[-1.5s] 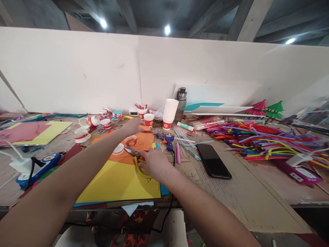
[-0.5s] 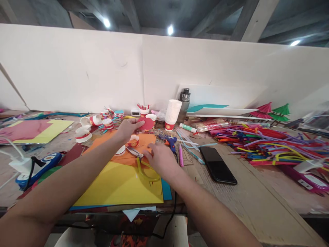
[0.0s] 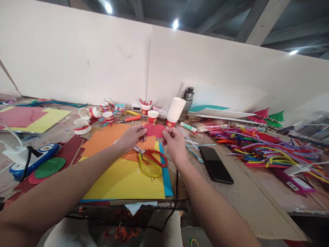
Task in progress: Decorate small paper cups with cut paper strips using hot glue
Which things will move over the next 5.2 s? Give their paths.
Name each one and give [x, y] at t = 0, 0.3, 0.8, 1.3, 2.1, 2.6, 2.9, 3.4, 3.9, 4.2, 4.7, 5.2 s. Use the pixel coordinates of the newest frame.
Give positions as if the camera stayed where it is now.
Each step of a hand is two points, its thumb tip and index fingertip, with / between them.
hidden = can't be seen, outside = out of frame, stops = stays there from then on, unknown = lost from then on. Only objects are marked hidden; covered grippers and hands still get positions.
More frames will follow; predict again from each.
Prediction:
orange and red paper circle: [149, 129] [148, 129] [151, 135] [150, 129] [151, 130] [151, 131] [149, 134] [149, 135] [150, 136] [150, 137] [147, 137] [143, 142]
orange and red paper circle: [159, 130] [160, 129] [154, 135] [156, 130] [161, 129] [153, 132] [152, 133] [151, 135] [153, 135] [153, 137] [152, 139] [151, 139]
left hand: [150, 129]/[149, 131] [150, 129]/[148, 129] [153, 133]/[155, 133] [152, 132]/[148, 132] [151, 131]/[149, 131] [151, 132]/[149, 130] [152, 133]/[153, 130] [149, 134]/[157, 132] [150, 128]/[158, 133] [150, 131]/[154, 136] [148, 130]/[153, 134] [151, 131]/[156, 134]
right hand: [162, 130]/[163, 133] [164, 129]/[164, 131] [155, 134]/[156, 135] [163, 134]/[159, 133] [162, 130]/[163, 132] [155, 136]/[153, 135] [154, 140]/[152, 139] [152, 142]/[153, 141] [151, 142]/[154, 132] [150, 143]/[152, 131] [149, 145]/[153, 134] [149, 145]/[150, 134]

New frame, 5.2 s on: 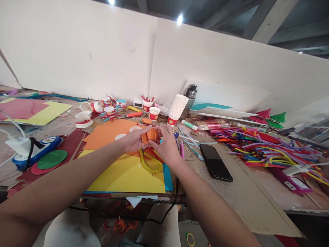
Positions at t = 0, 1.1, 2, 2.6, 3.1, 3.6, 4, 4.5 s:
orange and red paper circle: [145, 138] [143, 138] [143, 138] [136, 130] [136, 122] stops
orange and red paper circle: [152, 135] [153, 133] [153, 133] [153, 139] [152, 144] stops
blue hot glue gun: [175, 135] [175, 135] [175, 135] [175, 135] [171, 135] [173, 139] [170, 135] [184, 121]
left hand: [153, 127]/[159, 130] [153, 128]/[155, 133] [153, 129]/[153, 134] [141, 119]/[144, 125] [135, 112]/[141, 114] [134, 111]/[144, 116] [134, 111]/[144, 117] [134, 112]/[144, 120]
right hand: [151, 141]/[152, 130] [150, 138]/[154, 127] [151, 139]/[154, 129] [149, 142]/[154, 135] [170, 139]/[174, 140] [177, 132]/[175, 135] [168, 139]/[172, 134] [178, 127]/[178, 124]

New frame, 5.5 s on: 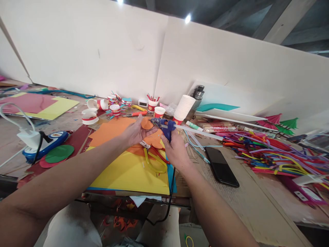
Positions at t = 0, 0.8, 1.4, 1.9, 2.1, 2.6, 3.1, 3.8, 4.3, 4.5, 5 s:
orange and red paper circle: [147, 124] [146, 122] [144, 121] [144, 122] [143, 122] [146, 125] [144, 123] [151, 118] [153, 122] [153, 121] [150, 117]
blue hot glue gun: [167, 127] [166, 127] [167, 127] [167, 127] [165, 128] [169, 127] [164, 129] [169, 126] [172, 126] stops
left hand: [142, 113]/[154, 116] [142, 113]/[153, 115] [138, 111]/[153, 114] [137, 107]/[150, 119] [136, 108]/[150, 119] [138, 109]/[151, 123] [139, 108]/[154, 119] [156, 122]/[155, 122] [154, 126]/[155, 128] [154, 125]/[154, 127] [150, 122]/[151, 123]
right hand: [163, 135]/[163, 127] [163, 135]/[163, 129] [162, 135]/[162, 126] [161, 135]/[160, 128] [160, 135]/[160, 128] [163, 133]/[163, 126] [159, 136]/[158, 129] [164, 134]/[164, 127] [166, 132]/[167, 124] stops

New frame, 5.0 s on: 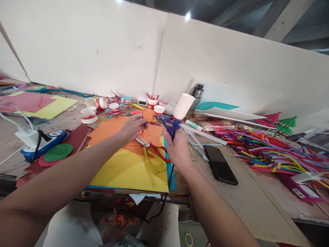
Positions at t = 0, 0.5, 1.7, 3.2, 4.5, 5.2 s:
orange and red paper circle: [149, 115] [149, 114] [151, 116] [152, 121] [150, 114] [149, 116]
blue hot glue gun: [172, 125] [167, 126] [172, 125] [170, 126] [174, 125] [181, 127]
right hand: [166, 131]/[168, 122] [163, 132]/[165, 125] [166, 130]/[168, 122] [164, 132]/[165, 125] [168, 130]/[170, 124] [178, 128]/[175, 133]

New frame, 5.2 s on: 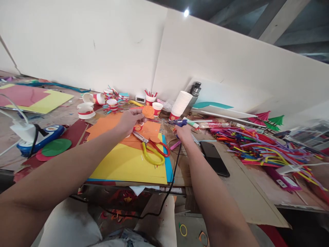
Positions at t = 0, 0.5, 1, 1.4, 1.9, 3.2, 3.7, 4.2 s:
orange and red paper circle: [148, 112] [148, 112] [148, 114] [149, 116] [152, 121] [157, 126] [160, 126] [160, 126]
orange and red paper circle: [155, 139] [155, 139] [160, 128] [164, 120] [161, 127] stops
blue hot glue gun: [179, 123] [171, 127] stops
left hand: [146, 115]/[146, 114] [146, 116]/[145, 115] [146, 117]/[146, 116] [146, 120]/[147, 118] [149, 125]/[151, 123] [153, 128]/[157, 126] [156, 128]/[159, 126] [158, 128]/[159, 127]
right hand: [176, 125]/[173, 129] [160, 135]/[162, 133] [162, 125]/[161, 129] [166, 120]/[167, 120] [166, 123]/[166, 118] [164, 123]/[166, 117] [165, 124]/[166, 117] [161, 124]/[161, 124]

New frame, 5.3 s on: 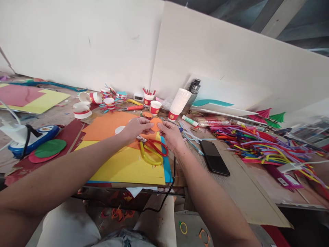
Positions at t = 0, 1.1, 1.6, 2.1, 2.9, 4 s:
left hand: [157, 125]/[154, 127] [157, 126]/[154, 127] [157, 126]/[153, 127] [159, 125]/[154, 130] [160, 127]/[153, 132] [156, 127]/[157, 116]

